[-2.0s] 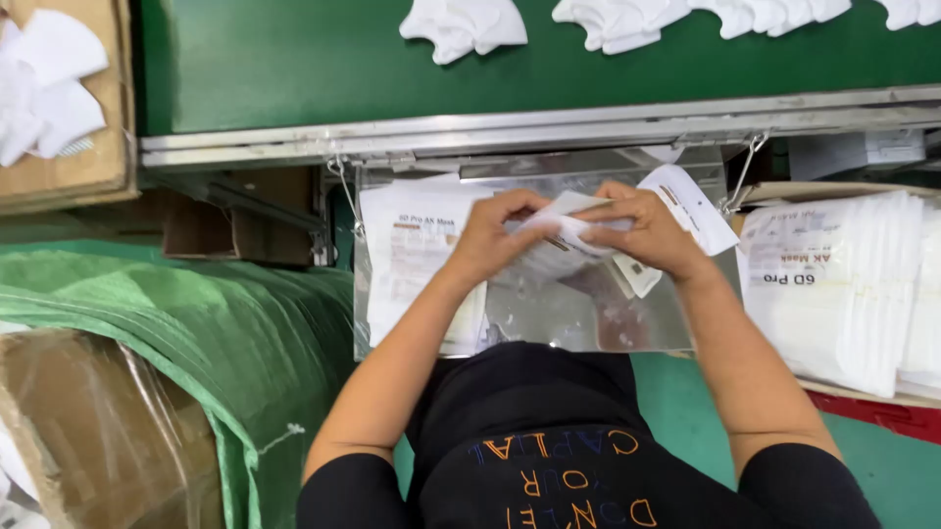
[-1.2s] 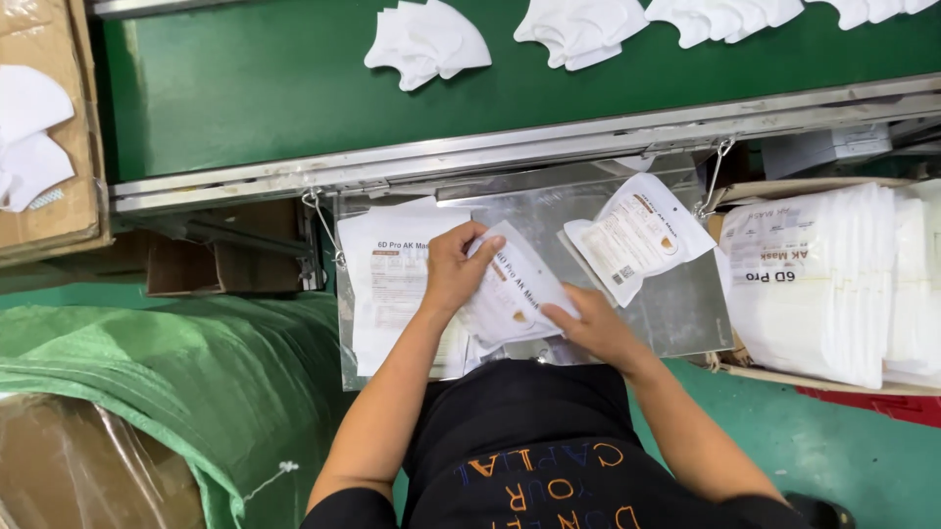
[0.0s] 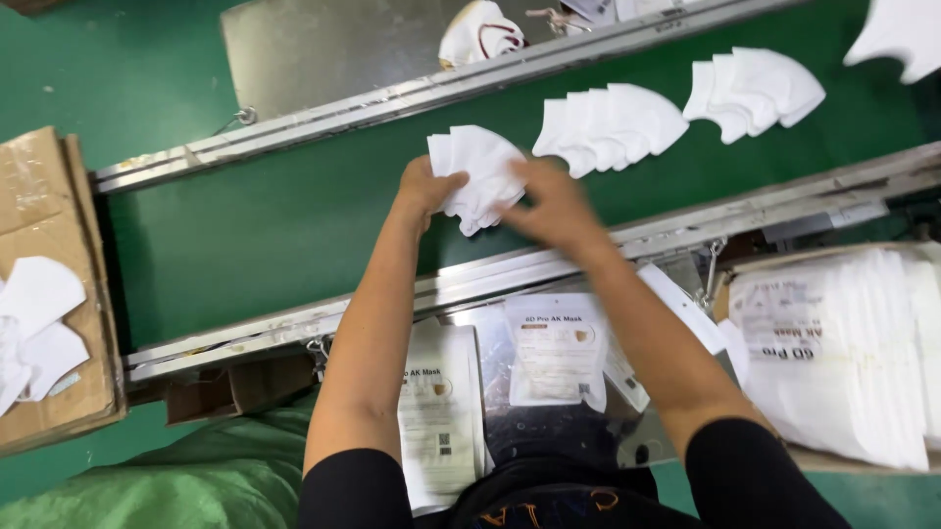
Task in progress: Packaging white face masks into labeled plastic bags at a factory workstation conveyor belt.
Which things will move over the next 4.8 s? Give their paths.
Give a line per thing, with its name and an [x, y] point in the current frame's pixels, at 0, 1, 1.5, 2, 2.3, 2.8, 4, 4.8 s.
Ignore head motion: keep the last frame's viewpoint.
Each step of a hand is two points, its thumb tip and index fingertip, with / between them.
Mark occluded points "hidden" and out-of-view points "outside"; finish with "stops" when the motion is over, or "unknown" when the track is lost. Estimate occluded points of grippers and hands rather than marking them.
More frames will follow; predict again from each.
stack of white face masks: [478, 176] [491, 188] [555, 173] [560, 205] [613, 236] [510, 366] [554, 407] [541, 399]
labeled plastic mask bag: [438, 411] [438, 411] [438, 411] [438, 411] [438, 411] [438, 411] [431, 426] [518, 461]
left hand: [466, 179]/[461, 168] [478, 188]/[462, 170] [534, 149]/[540, 167] [556, 221]/[547, 157] [557, 230]/[534, 171] [393, 287]/[389, 251] [417, 377]/[408, 361] [505, 429]/[494, 413]
right hand: [494, 213]/[512, 157] [518, 221]/[543, 152] [562, 216]/[566, 163] [538, 224]/[555, 123] [618, 162]/[606, 152] [536, 250]/[517, 234] [575, 388]/[568, 336] [540, 412]/[525, 355]

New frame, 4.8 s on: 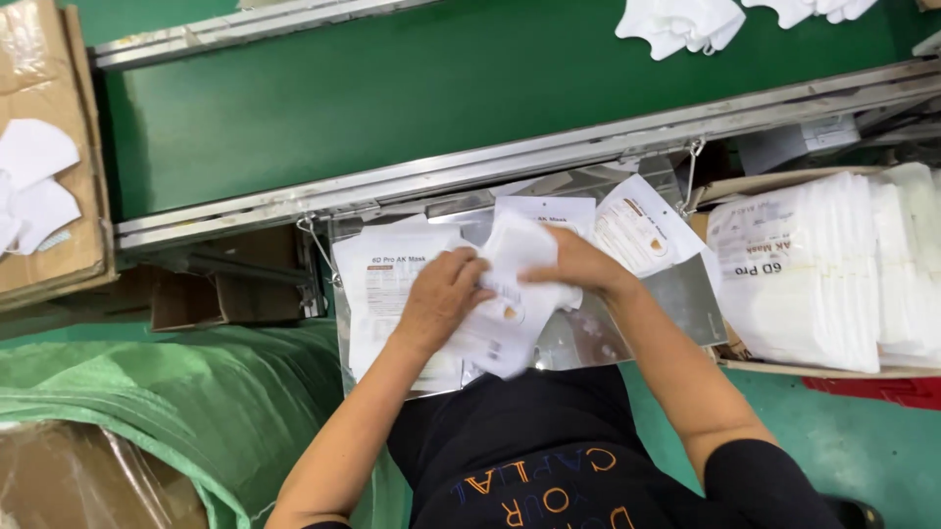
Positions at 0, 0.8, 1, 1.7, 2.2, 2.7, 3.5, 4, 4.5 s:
labeled plastic mask bag: [643, 231] [643, 231] [643, 231] [643, 231] [643, 231] [643, 231] [624, 236] hidden hidden
stack of white face masks: [522, 253] [533, 233] [526, 222] [483, 240] hidden hidden hidden hidden hidden
labeled plastic mask bag: [500, 320] [461, 313] [467, 323] [480, 295] [506, 313] [509, 304] [499, 284] [608, 221] [608, 221]
stack of white face masks: hidden hidden hidden hidden hidden hidden hidden [674, 25] [652, 12]
left hand: [489, 290]/[479, 273] [485, 277]/[480, 267] [493, 285]/[489, 277] [489, 274]/[463, 235] [518, 296]/[496, 273] [481, 279]/[475, 278] [455, 247]/[452, 242] [563, 214]/[529, 197] [401, 150]/[400, 142]
right hand: [523, 283]/[511, 238] [560, 231]/[533, 207] [530, 230]/[509, 200] [519, 272]/[495, 232] [531, 304]/[518, 292] [496, 281]/[500, 272] [622, 256]/[671, 230] [679, 72]/[737, 28] [647, 45]/[657, 12]

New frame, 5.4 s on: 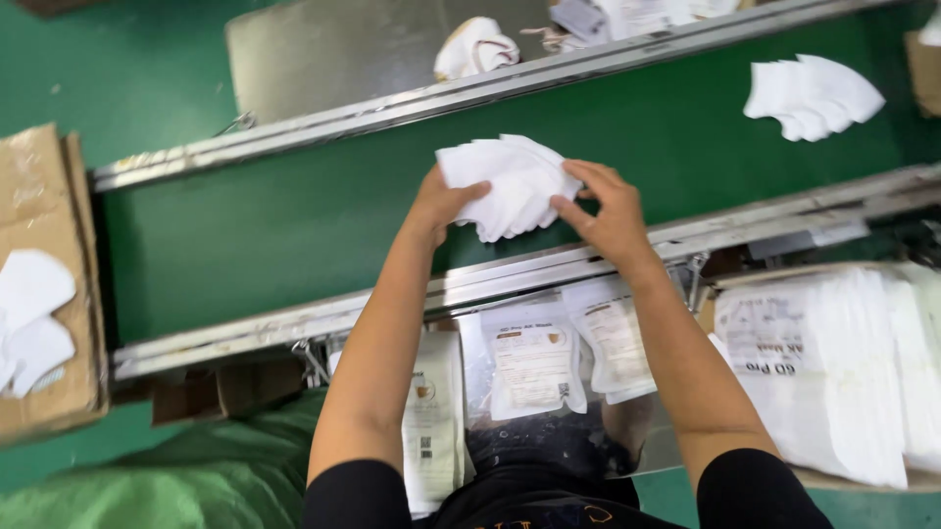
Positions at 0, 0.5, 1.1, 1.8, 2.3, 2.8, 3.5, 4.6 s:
stack of white face masks: [507, 185] [561, 222] [512, 204] [504, 190] [511, 207] [557, 200] [516, 417] [519, 433]
left hand: [488, 188]/[475, 163] [534, 219]/[533, 202] [507, 203]/[494, 181] [510, 188]/[495, 169] [514, 218]/[497, 175] [420, 259]/[399, 231] [512, 450]/[502, 365] [513, 461]/[510, 397]
right hand: [552, 202]/[565, 165] [610, 215]/[604, 207] [534, 200]/[544, 183] [522, 238]/[526, 191] [499, 231]/[506, 149] [571, 179]/[574, 156] [519, 412]/[526, 386] [524, 459]/[524, 392]

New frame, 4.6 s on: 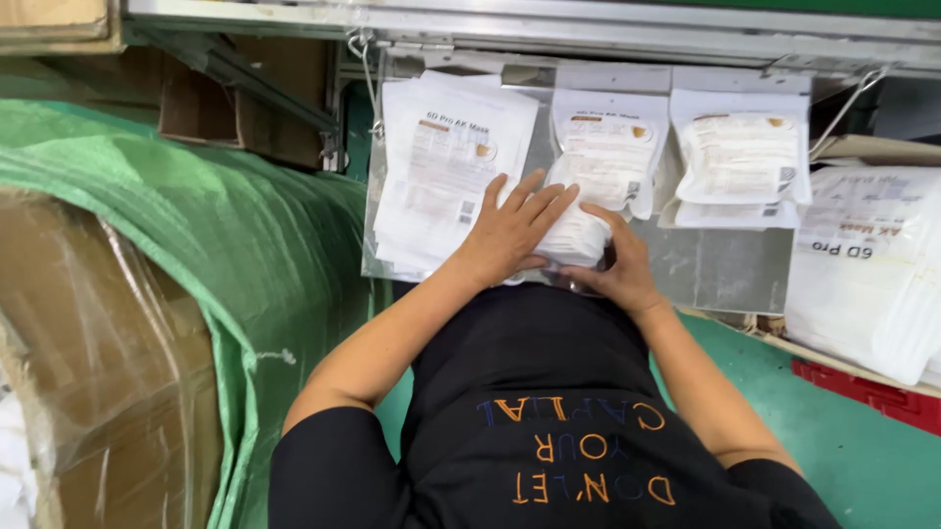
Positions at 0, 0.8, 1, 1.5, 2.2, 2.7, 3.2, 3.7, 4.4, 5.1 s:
stack of white face masks: [573, 235] [596, 222] [600, 227] [571, 245] [658, 165] [664, 146] [650, 146] [619, 162] [637, 216] [623, 133]
labeled plastic mask bag: [453, 173] [453, 173] [453, 173] [453, 173] [481, 191] [519, 183] [574, 213] [569, 234] [483, 203] [508, 212]
left hand: [549, 270]/[580, 194] [591, 220]/[573, 178] [592, 227]/[582, 180] [549, 270]/[582, 205] [473, 149]/[472, 139] [505, 158]/[520, 146] [565, 204]/[601, 180] [567, 194]/[562, 174] [533, 171]/[531, 161] [552, 171]/[561, 146]
right hand: [561, 272]/[586, 206] [599, 230]/[595, 190] [591, 247]/[612, 185] [554, 274]/[585, 219] [661, 180]/[673, 141] [666, 165]/[685, 117] [634, 180]/[645, 124] [606, 186]/[611, 136] [622, 161]/[636, 112] [634, 147]/[612, 92]

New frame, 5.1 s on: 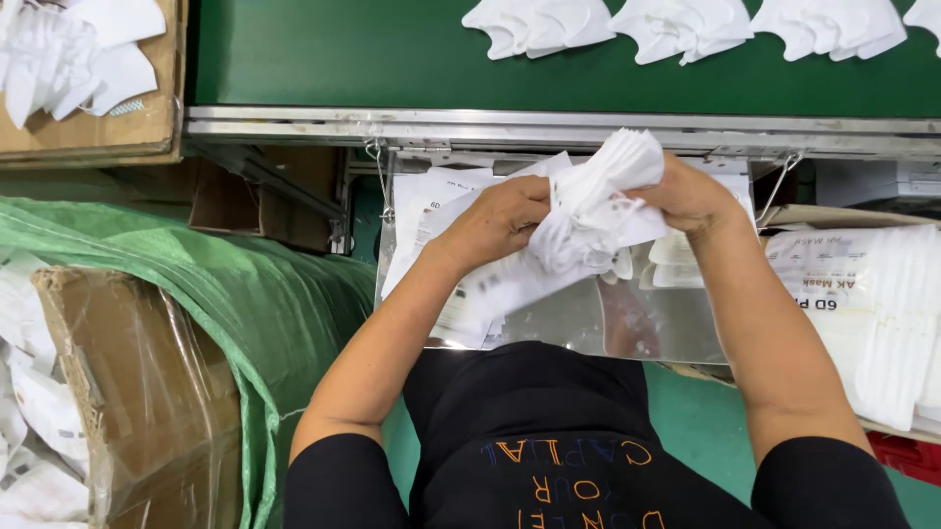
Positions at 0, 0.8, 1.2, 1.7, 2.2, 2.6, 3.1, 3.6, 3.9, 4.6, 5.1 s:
stack of white face masks: [603, 198] [571, 172] [567, 222] hidden hidden hidden hidden hidden hidden hidden hidden
labeled plastic mask bag: [507, 267] [539, 245] [539, 279] [572, 272] [560, 260] [570, 224] [631, 219] stops
stack of white face masks: hidden hidden hidden hidden [846, 29] [846, 29] [761, 11] [561, 28] outside [589, 93] [569, 70]
left hand: [544, 232]/[550, 211] [560, 209]/[536, 141] [560, 249]/[544, 217] [576, 239]/[568, 224] [550, 220]/[543, 219] [539, 183]/[541, 186] [490, 159]/[492, 137] [433, 21]/[375, 48] [497, 44]/[483, 59] [582, 139]/[581, 49] [566, 142]/[563, 47]
right hand: [613, 210]/[591, 166] [599, 223]/[573, 179] [586, 261]/[568, 235] [593, 255]/[577, 236] [546, 241]/[549, 226] [672, 237]/[668, 239] [758, 43]/[770, 27] [519, 100]/[559, 26] [562, 33]/[586, 1] [591, 143]/[608, 58] [546, 119]/[571, 44]

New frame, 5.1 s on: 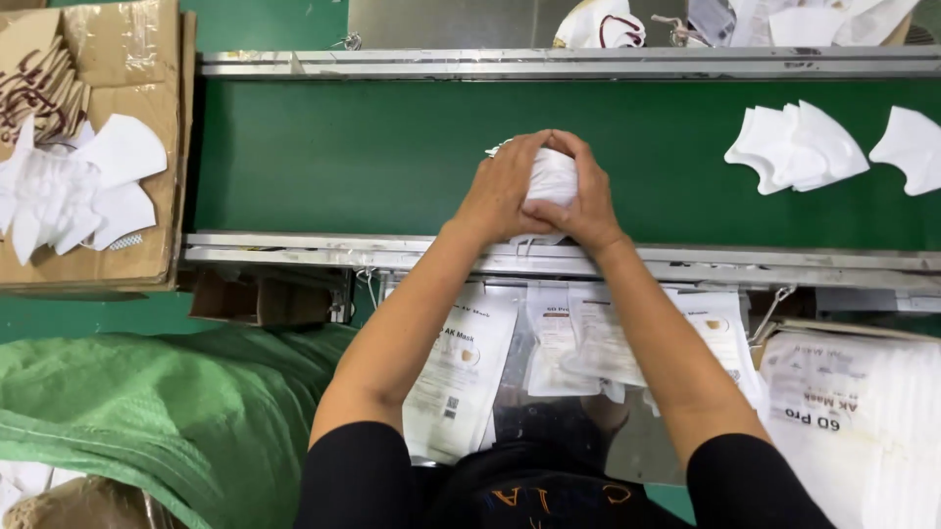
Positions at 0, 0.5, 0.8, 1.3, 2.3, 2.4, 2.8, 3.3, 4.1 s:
stack of white face masks: [547, 182] [528, 177] [539, 182] [667, 110] [581, 193] [561, 186] [499, 190] [483, 183] [563, 270]
left hand: [549, 235]/[542, 145] [522, 219]/[526, 137] [534, 205]/[530, 129] [466, 173]/[447, 146] [575, 230]/[593, 133] [552, 227]/[565, 132] [492, 215]/[493, 145] [479, 224]/[472, 152] [461, 336]/[461, 322]
right hand: [527, 218]/[550, 146] [509, 211]/[534, 131] [531, 188]/[552, 123] [605, 126]/[612, 119] [565, 205]/[611, 147] [545, 223]/[575, 159] [488, 205]/[503, 162] [473, 220]/[482, 151] [579, 269]/[584, 236]

